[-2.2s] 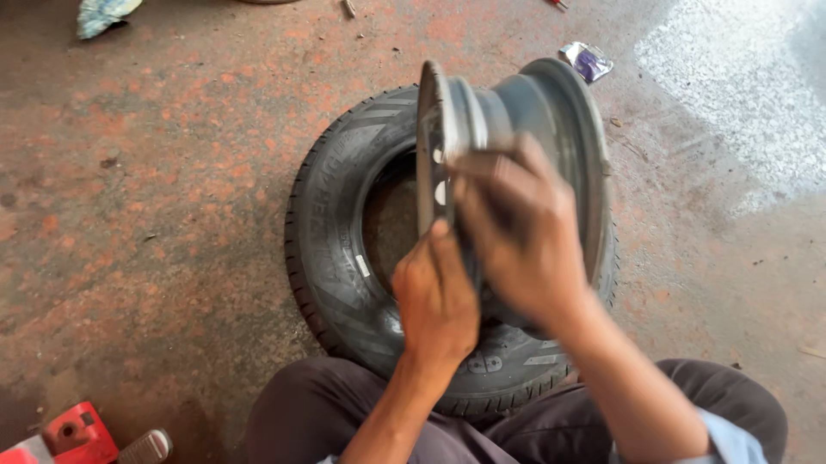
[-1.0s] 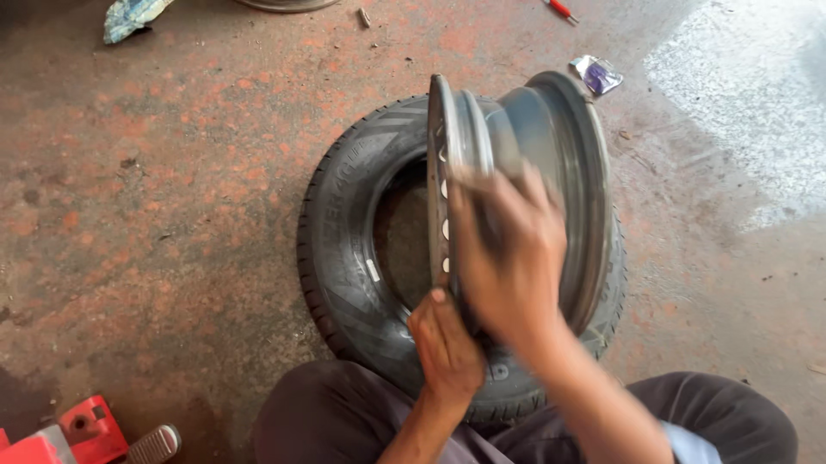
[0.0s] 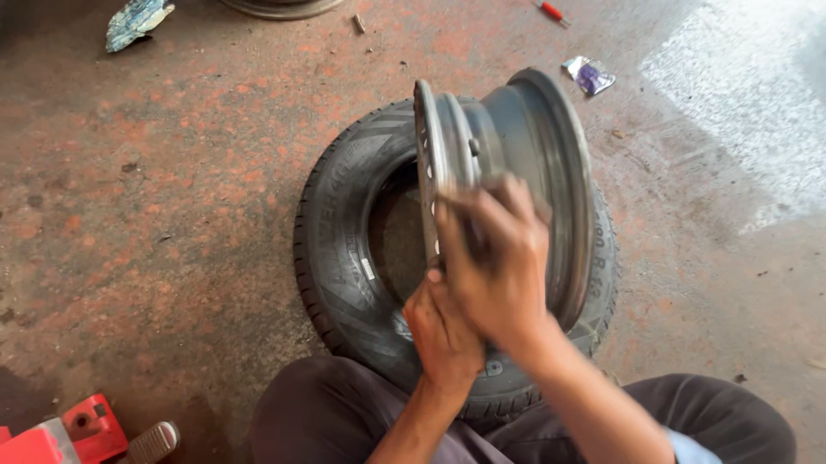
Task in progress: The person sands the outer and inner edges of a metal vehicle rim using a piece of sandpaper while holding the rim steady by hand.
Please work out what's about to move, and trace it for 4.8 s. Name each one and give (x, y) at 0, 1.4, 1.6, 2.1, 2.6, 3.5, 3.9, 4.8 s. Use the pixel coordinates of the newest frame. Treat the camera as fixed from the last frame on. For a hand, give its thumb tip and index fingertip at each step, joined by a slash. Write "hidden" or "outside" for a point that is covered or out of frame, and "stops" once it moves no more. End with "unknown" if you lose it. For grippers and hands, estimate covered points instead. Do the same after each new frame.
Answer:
silver metal wheel rim: (506, 204) (505, 194) (516, 191) (506, 200) (512, 201) (511, 194) stops
piece of dark brown sandpaper: (472, 237) (453, 127) (474, 189) (474, 237) (488, 202) (488, 111) (494, 263) (493, 236)
left hand: (448, 267)/(463, 277) (435, 279)/(466, 294) (435, 277)/(460, 303) (458, 321)/(464, 297) (446, 245)/(464, 275) (442, 251)/(464, 281) (441, 253)/(462, 247) (440, 250)/(466, 279)
right hand: (441, 213)/(445, 198) (434, 100)/(448, 104) (462, 165)/(470, 154) (455, 209)/(455, 201) (469, 185)/(471, 182) (467, 104)/(479, 106) (470, 232)/(471, 216) (473, 206)/(481, 208)

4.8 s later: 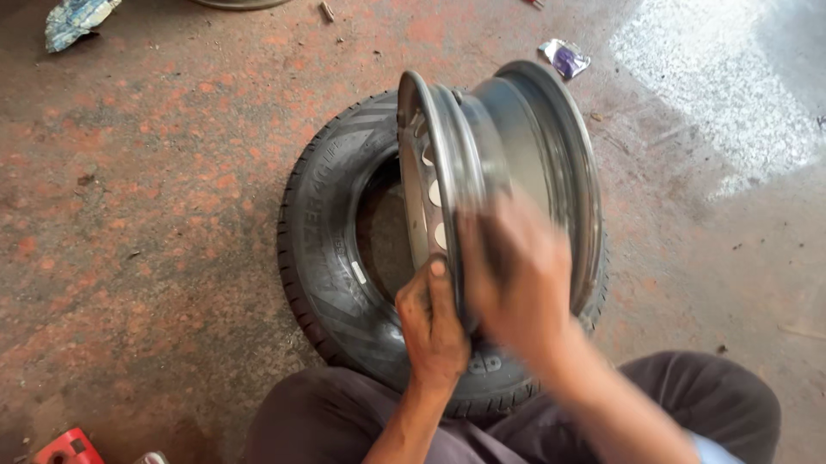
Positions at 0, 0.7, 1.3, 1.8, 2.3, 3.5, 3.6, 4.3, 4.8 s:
silver metal wheel rim: (501, 201) (505, 213) (506, 211) (509, 217) (499, 214) (506, 206) stops
piece of dark brown sandpaper: (490, 247) (475, 115) (491, 136) (464, 90) (457, 75) (471, 198) (470, 198) (463, 198) (471, 218)
left hand: (435, 263)/(463, 290) (444, 278)/(443, 231) (456, 283)/(450, 262) (434, 254)/(466, 274) (435, 253)/(466, 266) (444, 271)/(464, 273) (446, 282)/(465, 287) (450, 309)/(466, 299) (462, 300)/(469, 307)
right hand: (469, 218)/(476, 218) (451, 103)/(464, 115) (464, 123)/(462, 129) (442, 74)/(454, 84) (441, 56)/(446, 69) (440, 185)/(432, 159) (441, 251)/(433, 218) (428, 193)/(425, 166) (434, 207)/(430, 176)

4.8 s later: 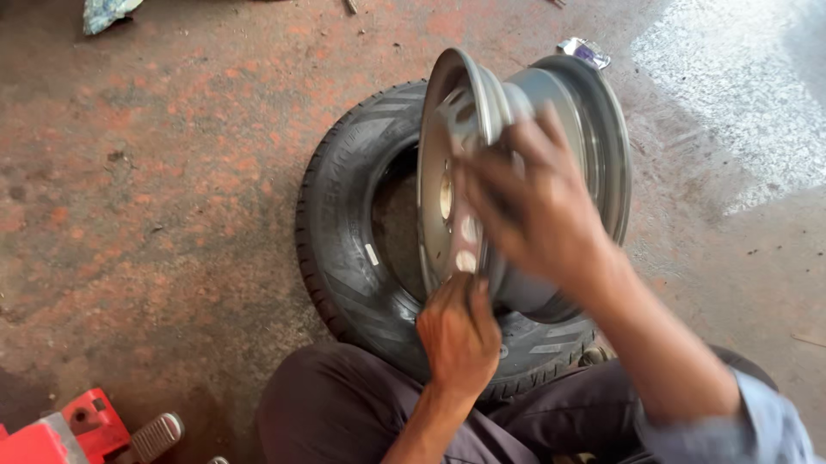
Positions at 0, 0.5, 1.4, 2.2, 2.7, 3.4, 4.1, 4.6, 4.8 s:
piece of dark brown sandpaper: (493, 196) (492, 208) (491, 229) hidden hidden hidden hidden hidden hidden
left hand: (476, 282)/(482, 291) (467, 302)/(477, 291) (469, 303)/(476, 280) (464, 295)/(473, 276) (461, 306)/(473, 281) (450, 319)/(462, 315) (466, 306)/(461, 290) (450, 285)/(473, 255) (460, 303)/(476, 273)
right hand: (458, 184)/(455, 154) (462, 237)/(462, 205) (461, 210)/(462, 195) (462, 150)/(479, 86) (463, 95)/(471, 58) (463, 207)/(483, 146) (453, 48)/(452, 43) (454, 96)/(463, 52) (469, 231)/(490, 165)

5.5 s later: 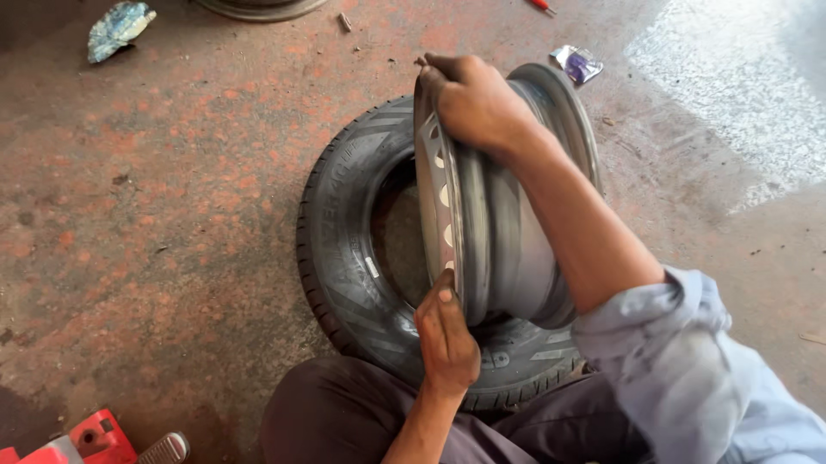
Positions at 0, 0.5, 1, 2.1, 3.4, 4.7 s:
silver metal wheel rim: (506, 200) (501, 200) (513, 175) (520, 182) (517, 166) (509, 178)
piece of dark brown sandpaper: hidden (616, 210) (588, 186) (590, 117) (602, 165) (609, 208)
left hand: (442, 290)/(462, 263) (475, 220)/(448, 202) (476, 209)/(456, 195) (482, 232)/(465, 224) (486, 224)/(462, 207) (479, 231)/(453, 216)
right hand: (425, 66)/(429, 48) (604, 219)/(635, 159) (583, 197)/(592, 157) (566, 114)/(563, 99) (605, 161)/(621, 127) (587, 196)/(585, 177)

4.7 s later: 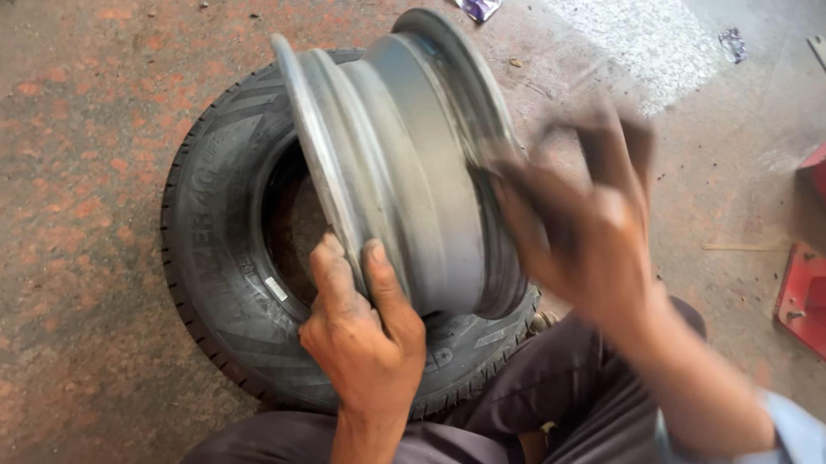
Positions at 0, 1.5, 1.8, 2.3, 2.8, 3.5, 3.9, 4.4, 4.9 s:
silver metal wheel rim: (403, 170) (405, 170) (409, 177) (415, 188) (407, 181) (410, 169) (414, 168) (428, 178) (420, 174)
piece of dark brown sandpaper: (527, 196) (525, 234) (470, 58) (475, 86) (468, 129) (474, 211) (489, 206) (501, 192) (497, 161)
left hand: (376, 248)/(342, 232) (400, 260)/(385, 281) (394, 292)/(384, 311) (386, 245)/(366, 259) (378, 251)/(360, 258) (380, 255)/(369, 271) (378, 259)/(359, 270) (381, 232)/(336, 188) (366, 229)/(321, 181)
right hand: (499, 184)/(494, 159) (504, 219)/(491, 199) (482, 51)/(482, 31) (492, 108)/(487, 83) (469, 137)/(456, 120) (471, 203)/(455, 192) (498, 171)/(481, 148) (531, 223)/(509, 189) (516, 190)/(500, 156)

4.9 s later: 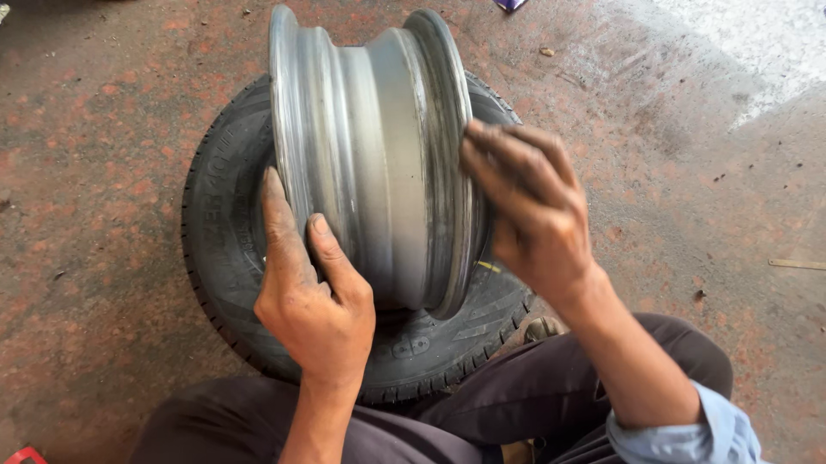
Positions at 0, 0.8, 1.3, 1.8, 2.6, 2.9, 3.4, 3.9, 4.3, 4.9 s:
silver metal wheel rim: (372, 165) (373, 167) (376, 164) (376, 167) (377, 159) (375, 156) (373, 162) (372, 164) (375, 176) (356, 150)
piece of dark brown sandpaper: (470, 152) hidden hidden hidden hidden hidden hidden hidden hidden (488, 107)
left hand: (315, 215)/(269, 170) (316, 224)/(271, 184) (319, 228)/(273, 188) (318, 219)/(271, 179) (315, 228)/(270, 190) (314, 226)/(270, 192) (314, 223)/(267, 184) (310, 215)/(265, 178) (314, 221)/(266, 179) (307, 233)/(307, 247)
right hand: (497, 184)/(467, 147) (504, 213)/(456, 171) (502, 136)/(456, 85) (495, 178)/(454, 149) (496, 111)/(460, 55) (490, 123)/(460, 79) (476, 200)/(447, 176) (491, 190)/(465, 151) (461, 238)/(446, 222) (530, 144)/(507, 95)

